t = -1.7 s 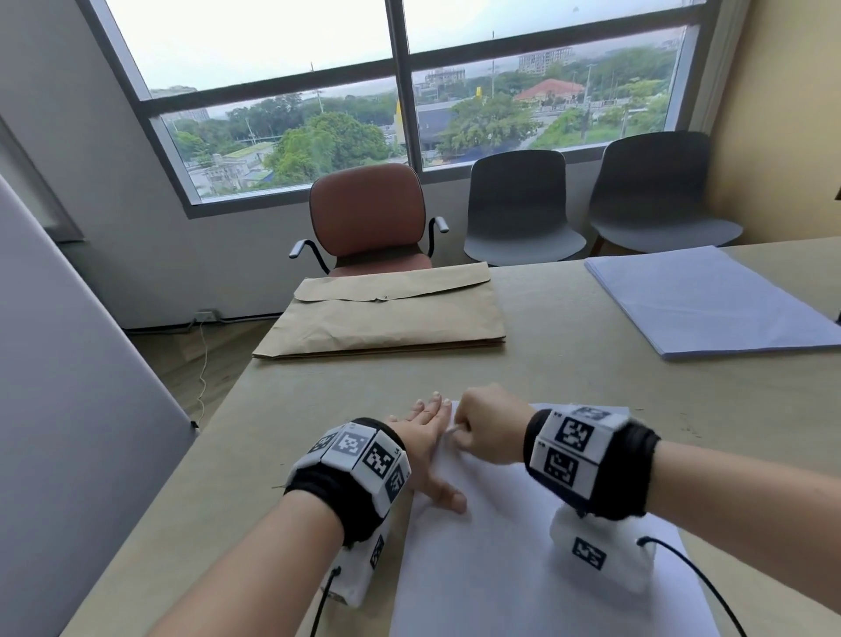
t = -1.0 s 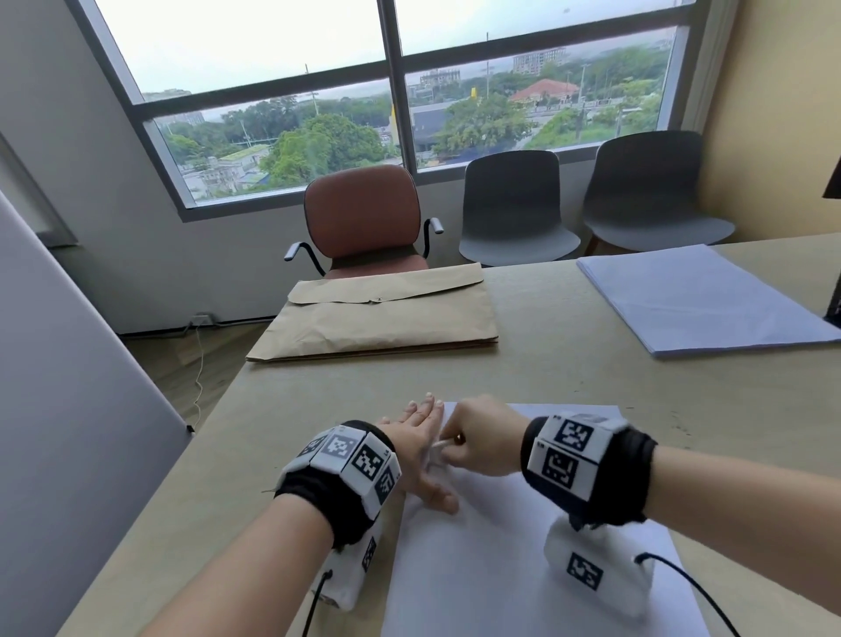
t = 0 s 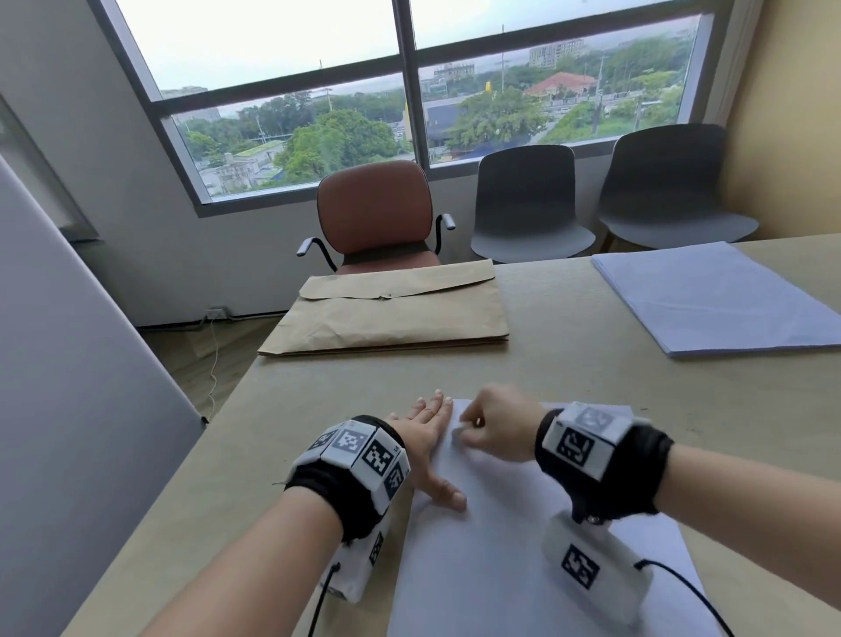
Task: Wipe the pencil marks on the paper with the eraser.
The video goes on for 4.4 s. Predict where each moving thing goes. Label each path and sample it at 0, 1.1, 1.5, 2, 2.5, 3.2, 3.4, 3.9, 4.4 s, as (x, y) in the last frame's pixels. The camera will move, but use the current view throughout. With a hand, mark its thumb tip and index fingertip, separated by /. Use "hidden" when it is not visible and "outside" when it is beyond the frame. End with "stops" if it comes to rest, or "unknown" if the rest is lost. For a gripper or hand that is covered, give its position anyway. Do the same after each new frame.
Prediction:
white eraser: (459, 435) (455, 421) (453, 447) (458, 472) (474, 414) (465, 455) (476, 419) (468, 450) (477, 487)
right hand: (458, 428)/(486, 447) (450, 416)/(467, 440) (451, 443)/(472, 466) (459, 467)/(483, 488) (465, 410)/(472, 421) (460, 449)/(477, 469) (469, 417)/(479, 437) (461, 445)/(484, 462) (477, 478)/(518, 485)

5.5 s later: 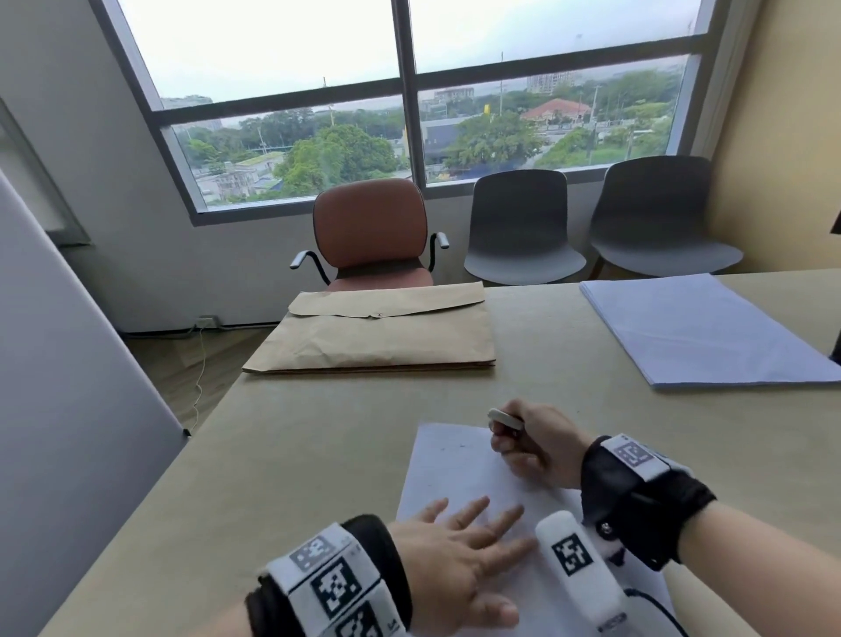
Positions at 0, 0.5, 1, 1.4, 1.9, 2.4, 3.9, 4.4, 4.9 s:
white eraser: (505, 419) (516, 417) (520, 418) (521, 420) (524, 418) (517, 415) (472, 451) (473, 442) (477, 488)
left hand: (518, 608)/(539, 528) (502, 563)/(504, 480) (517, 541)/(500, 452) (442, 487)/(390, 414) (444, 474)/(403, 408) (451, 482)/(431, 404) (457, 533)/(453, 417) stops
right hand: (502, 417)/(502, 432) (511, 418)/(512, 428) (504, 414)/(512, 429) (525, 426)/(517, 426) (530, 426)/(524, 428) (506, 411)/(512, 421) (463, 446)/(467, 452) (462, 440)/(472, 450) (471, 487)/(483, 506)

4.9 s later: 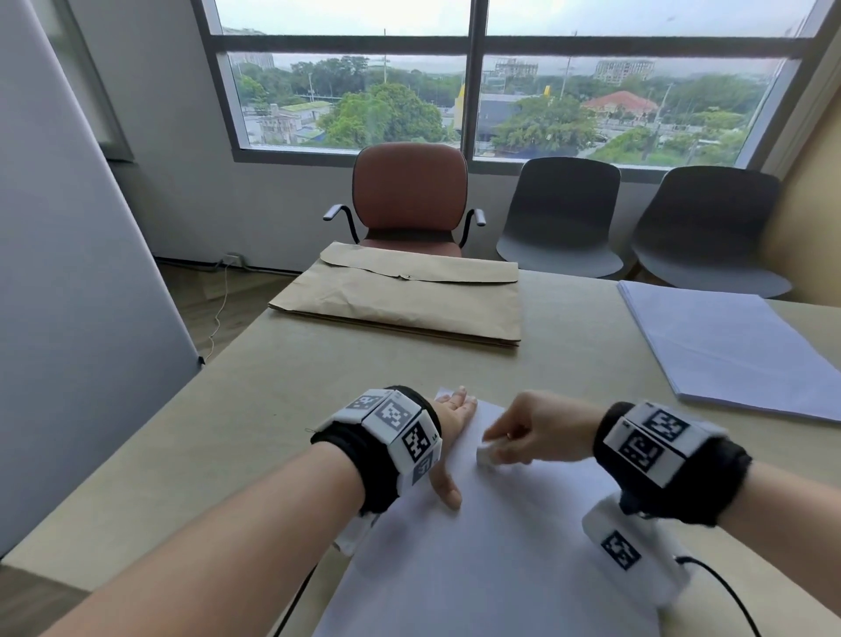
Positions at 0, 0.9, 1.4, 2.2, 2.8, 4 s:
white eraser: (485, 456) (496, 430) (493, 410) (496, 413) (502, 419) (484, 427)
right hand: (480, 454)/(489, 473) (489, 423)/(488, 429) (485, 406)/(488, 411) (487, 407)/(485, 412) (492, 417)/(490, 416) (481, 424)/(506, 441)

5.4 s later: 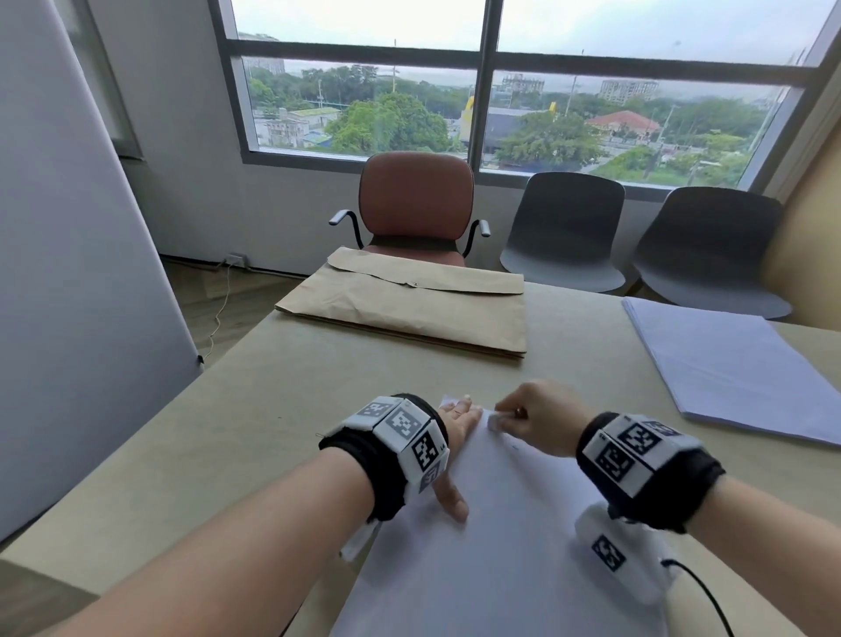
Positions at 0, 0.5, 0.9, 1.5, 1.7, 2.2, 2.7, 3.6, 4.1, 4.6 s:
white eraser: (495, 422) (482, 445) (473, 456) (513, 437) (486, 475) (518, 452) (537, 434) (585, 423) stops
left hand: (460, 508)/(476, 397) (461, 512)/(477, 398) (464, 512)/(476, 398) (464, 510)/(476, 396) (463, 512)/(475, 398) (469, 508)/(476, 397) (473, 508)/(476, 396) (465, 504)/(415, 419) (479, 468)/(420, 399) (418, 445)/(374, 426)
right hand: (487, 415)/(504, 427) (479, 440)/(509, 456) (473, 456)/(502, 471) (508, 423)/(538, 446) (486, 469)/(522, 486) (515, 438)/(546, 457) (534, 429)/(560, 451) (588, 429)/(588, 437) (593, 431)/(595, 437) (590, 427)/(596, 436)

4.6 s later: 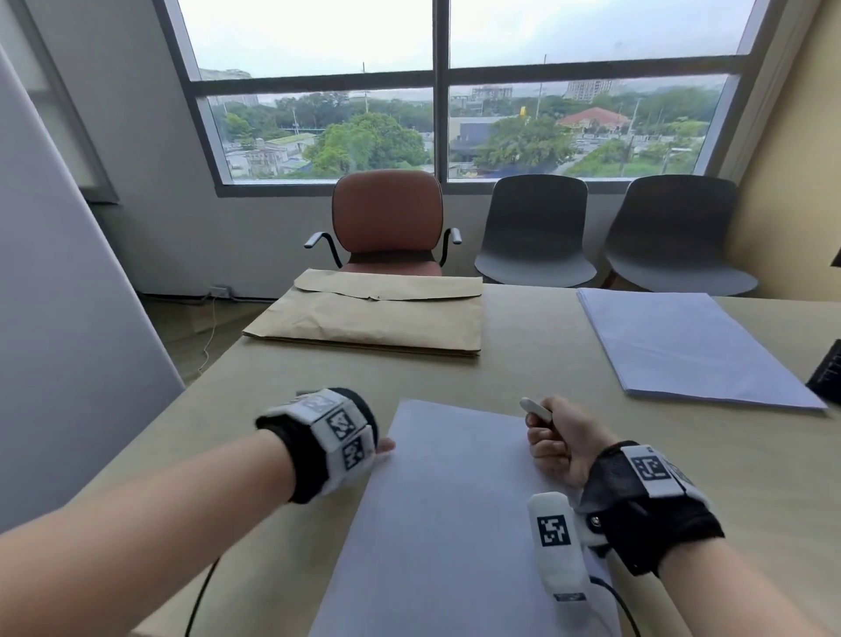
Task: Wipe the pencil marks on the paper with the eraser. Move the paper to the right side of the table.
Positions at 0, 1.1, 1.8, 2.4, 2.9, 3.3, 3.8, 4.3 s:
white eraser: (535, 410) (535, 412) (531, 411) (603, 393) (662, 301) (586, 337) (615, 375) (637, 405)
white sheet of paper: (469, 520) (469, 520) (469, 520) (481, 490) (464, 308) (464, 324) (471, 321) (379, 298)
left hand: (380, 448)/(339, 435) (490, 485)/(483, 427) (437, 430)/(419, 419) (441, 379)/(414, 346) (399, 321)/(396, 282) (402, 364)/(420, 348) (391, 363)/(402, 345) (344, 347)/(356, 330)
right hand: (536, 413)/(538, 420) (539, 413)/(537, 421) (539, 407)/(530, 418) (541, 387)/(575, 405) (578, 314)/(631, 326) (573, 338)/(568, 355) (591, 300)/(593, 368) (630, 404)/(638, 414)

